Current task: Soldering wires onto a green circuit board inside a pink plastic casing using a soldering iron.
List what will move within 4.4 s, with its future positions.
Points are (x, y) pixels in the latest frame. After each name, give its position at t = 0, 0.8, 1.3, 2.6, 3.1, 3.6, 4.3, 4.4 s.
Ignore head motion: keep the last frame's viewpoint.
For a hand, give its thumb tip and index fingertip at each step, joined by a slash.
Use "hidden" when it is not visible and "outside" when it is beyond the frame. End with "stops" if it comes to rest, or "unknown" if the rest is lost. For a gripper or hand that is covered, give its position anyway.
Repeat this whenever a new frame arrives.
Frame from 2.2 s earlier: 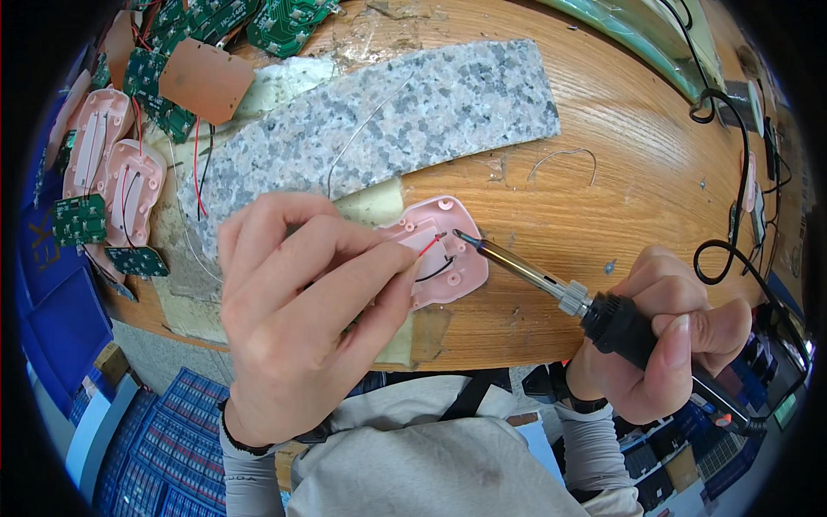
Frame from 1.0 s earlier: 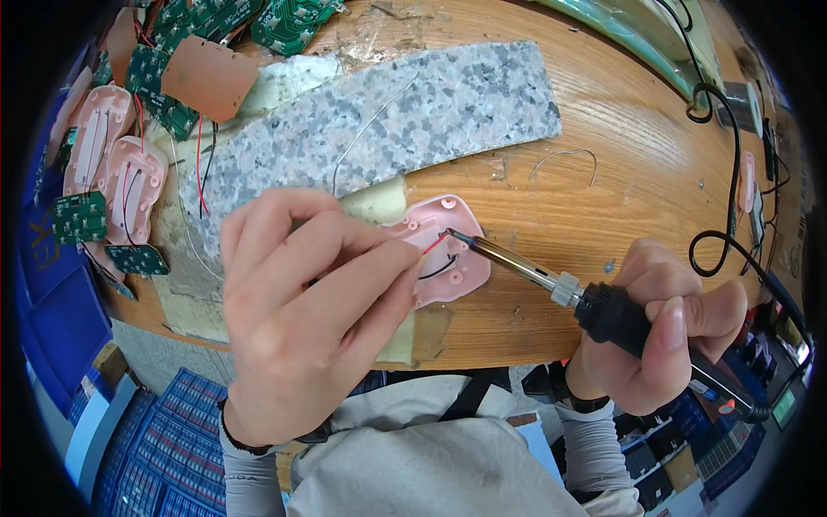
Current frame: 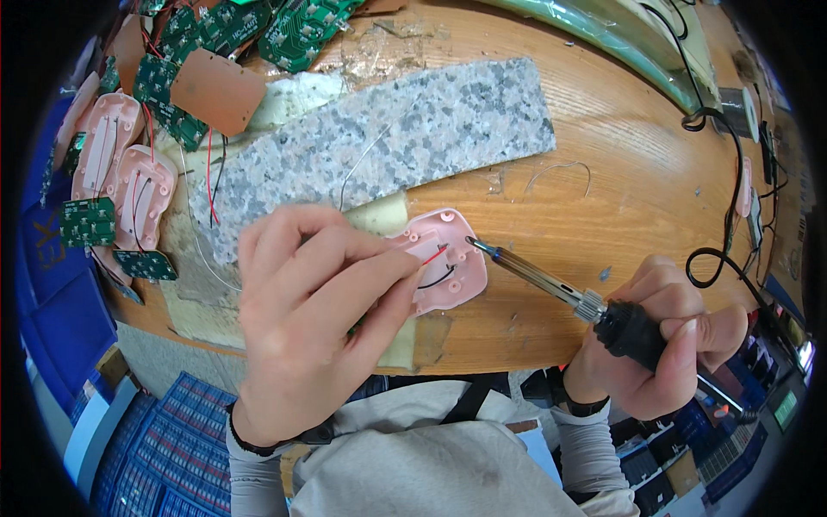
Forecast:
black soldering iron: (628, 331) (595, 337) (590, 343) (594, 337) (603, 338) (603, 338) (675, 276) (666, 282)
right hand: (679, 335)/(685, 329) (623, 335)/(651, 330) (608, 353)/(649, 339) (608, 346)/(664, 330) (648, 354)/(659, 347) (653, 349)/(660, 347) (737, 352)/(712, 279) (731, 336)/(705, 281)

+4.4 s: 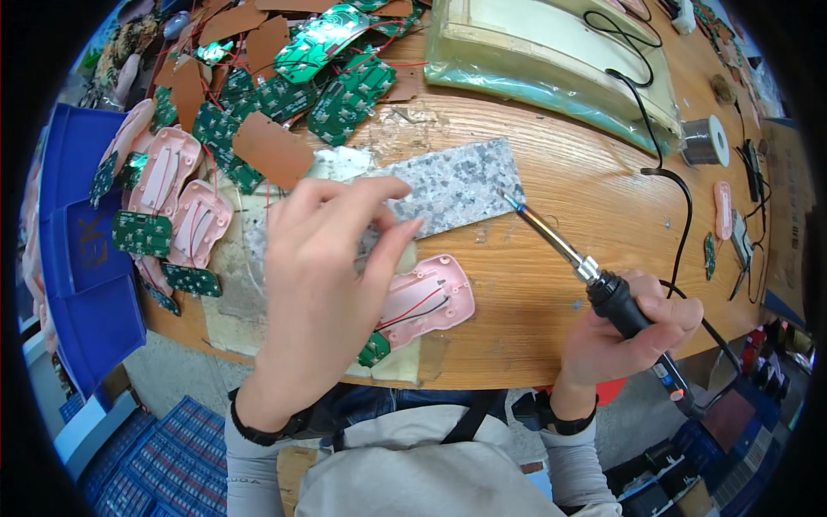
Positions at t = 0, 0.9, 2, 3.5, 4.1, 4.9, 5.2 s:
black soldering iron: (612, 297) (564, 331) (566, 333) (573, 342) (577, 337) (563, 337) (558, 334)
thin piece of solder wire: (394, 215) (423, 279) (426, 281) (359, 192) (378, 232) stops
left hand: (400, 234)/(394, 199) (385, 300)/(400, 283) (384, 299)/(402, 280) (340, 220)/(344, 194) (397, 320)/(406, 300) (403, 313)/(416, 295) (401, 311)/(416, 294)
right hand: (672, 331)/(654, 293) (595, 312)/(614, 320) (611, 317)/(614, 331) (613, 336)/(615, 342) (620, 328)/(620, 339) (608, 329)/(612, 337) (598, 325)/(606, 336)

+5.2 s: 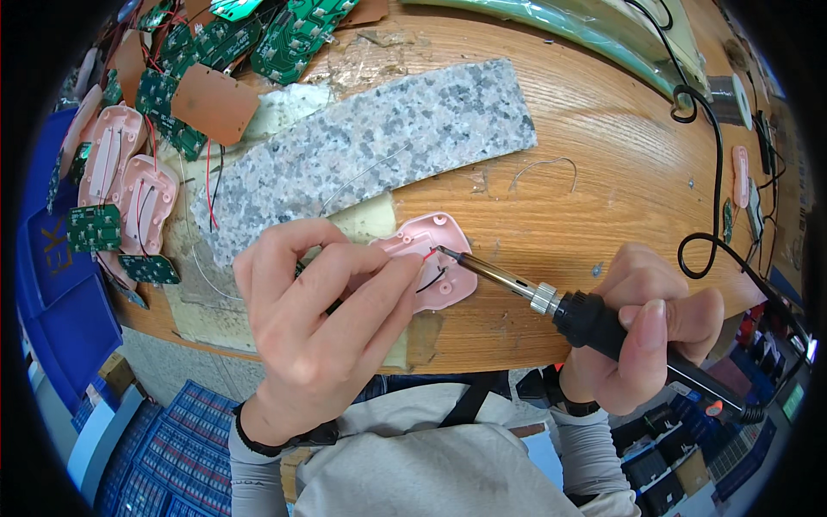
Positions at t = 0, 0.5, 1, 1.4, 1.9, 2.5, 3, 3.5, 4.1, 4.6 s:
black soldering iron: (587, 319) (599, 325) (602, 324) (601, 322) (607, 326) (659, 279) (712, 249) (686, 290) (651, 205) (615, 175)
pink casing with wired circuit board: (415, 266) (415, 266) (415, 266) (407, 267) (401, 271) (423, 427) hidden hidden hidden hidden
left hand: (382, 285)/(398, 264) (391, 303)/(400, 262) (399, 298)/(403, 268) (409, 307)/(405, 287) (398, 309)/(399, 288) (424, 448)/(430, 393) (243, 300)/(240, 292) (243, 275)/(230, 277) (185, 394)/(199, 366) (85, 440)/(81, 425)
right hand: (641, 311)/(645, 323) (665, 320)/(653, 332) (665, 317)/(653, 328) (668, 320)/(656, 328) (670, 321)/(663, 330) (711, 272)/(699, 302) (749, 255)/(754, 233) (730, 270)/(713, 304) (714, 204)/(696, 218) (665, 205)/(649, 173)

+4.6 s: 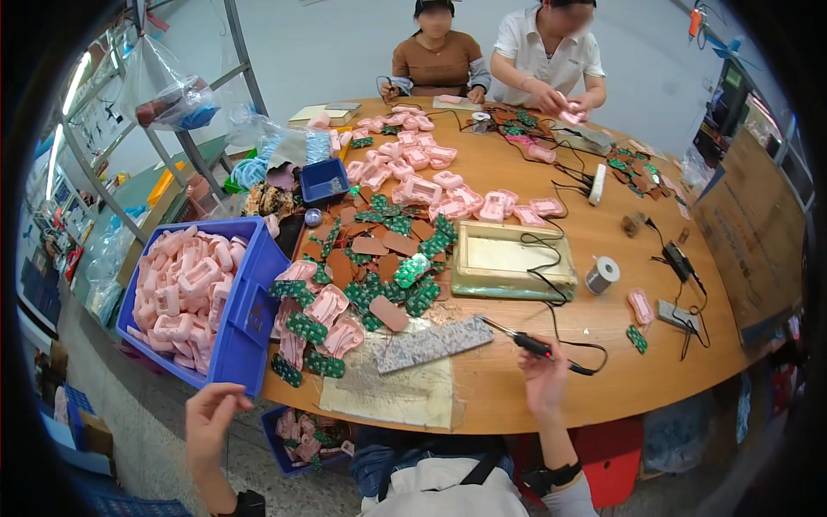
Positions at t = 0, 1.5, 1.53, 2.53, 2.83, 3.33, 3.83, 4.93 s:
black soldering iron: (527, 343) (522, 322) (519, 324) (527, 309) stops
large blue plastic bin: (200, 301) (200, 301) (200, 301) (208, 312) (198, 314) (145, 276) (369, 110) (407, 130)
heap of empty pink casings: (184, 295) (184, 295) (184, 295) (196, 304) (185, 306) (114, 270) (356, 97) (420, 122)
left hand: (234, 399)/(242, 391) (520, 359)/(510, 361) (517, 358)/(507, 361) (165, 386)/(175, 388) (156, 388)/(162, 381) (97, 382)/(97, 369) (170, 133)/(179, 115) (373, 68)/(381, 63)
right hand: (551, 345)/(540, 337) (528, 386)/(537, 359) (532, 393)/(539, 367) (238, 243)/(247, 234) (236, 267)/(230, 267) (211, 236)/(210, 228) (493, 132)/(474, 125) (469, 161)/(447, 165)

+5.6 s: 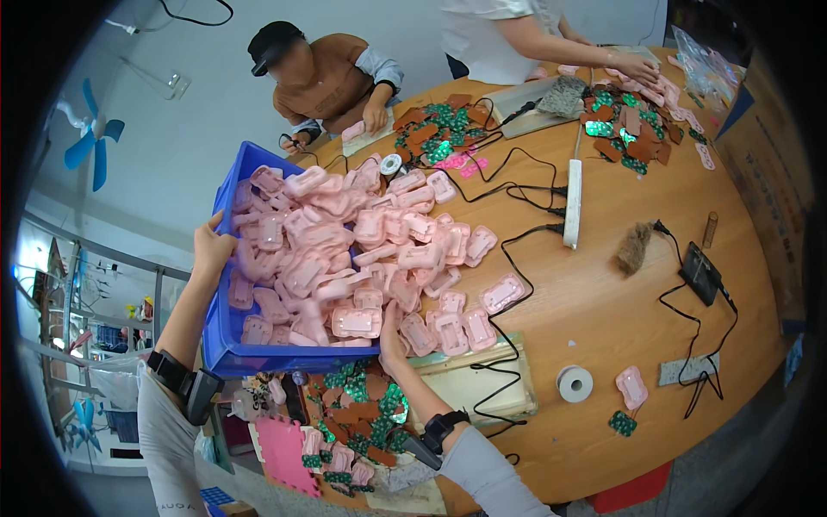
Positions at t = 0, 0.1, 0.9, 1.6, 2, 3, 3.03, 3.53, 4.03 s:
large blue plastic bin: (291, 269) (287, 267) (276, 269) (262, 256) (258, 244) (305, 180) (305, 178) (287, 170) (186, 257)
heap of empty pink casings: (323, 256) (330, 255) (338, 255) (337, 259) (361, 248) (416, 254) stops
left hand: (228, 242)/(226, 208) (228, 239)/(224, 205) (224, 243)/(217, 210) (217, 243)/(207, 199) (239, 252)/(230, 197) (293, 234)/(312, 176) (296, 235)/(317, 176) (257, 243)/(289, 185) (114, 341)/(80, 295)

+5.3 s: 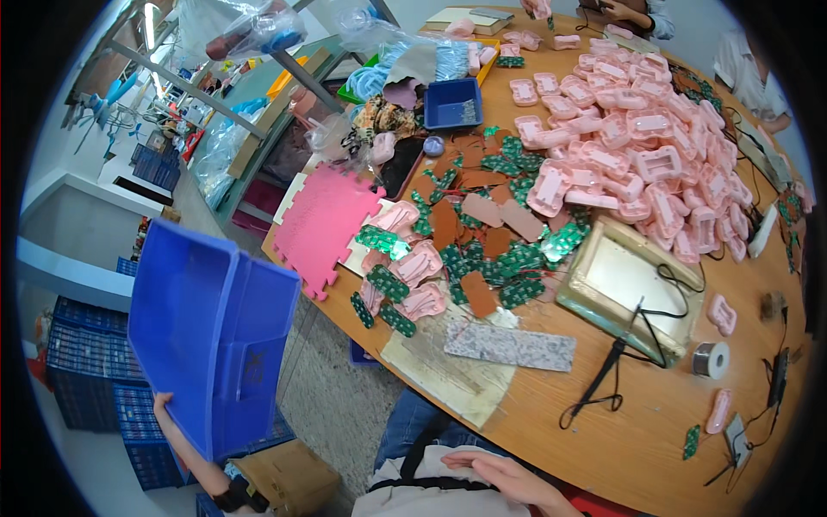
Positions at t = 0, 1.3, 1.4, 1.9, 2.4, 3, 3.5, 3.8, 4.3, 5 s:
large blue plastic bin: (209, 339) (301, 222) stops
bunch of pink casings with green boards: (397, 269) (397, 269) (397, 269) (397, 269) (397, 279) (388, 281) (383, 295) (377, 300) (383, 294) (367, 281)
left hand: (171, 402)/(169, 392) (252, 251)/(250, 238) (250, 249)/(247, 237) (327, 334)/(310, 313) (362, 331)/(374, 314) (338, 313)/(369, 295) (342, 323)/(364, 294) (342, 332)/(359, 299) (356, 317)/(368, 292) (368, 327)/(371, 284)
right hand: (475, 461)/(450, 458) (536, 470)/(532, 465) (537, 470)/(534, 465) (482, 423)/(481, 410) (391, 230)/(403, 212) (374, 270)/(383, 240) (363, 290)/(373, 259) (364, 291)/(370, 265) (403, 281)/(415, 256) (397, 278)/(414, 251)

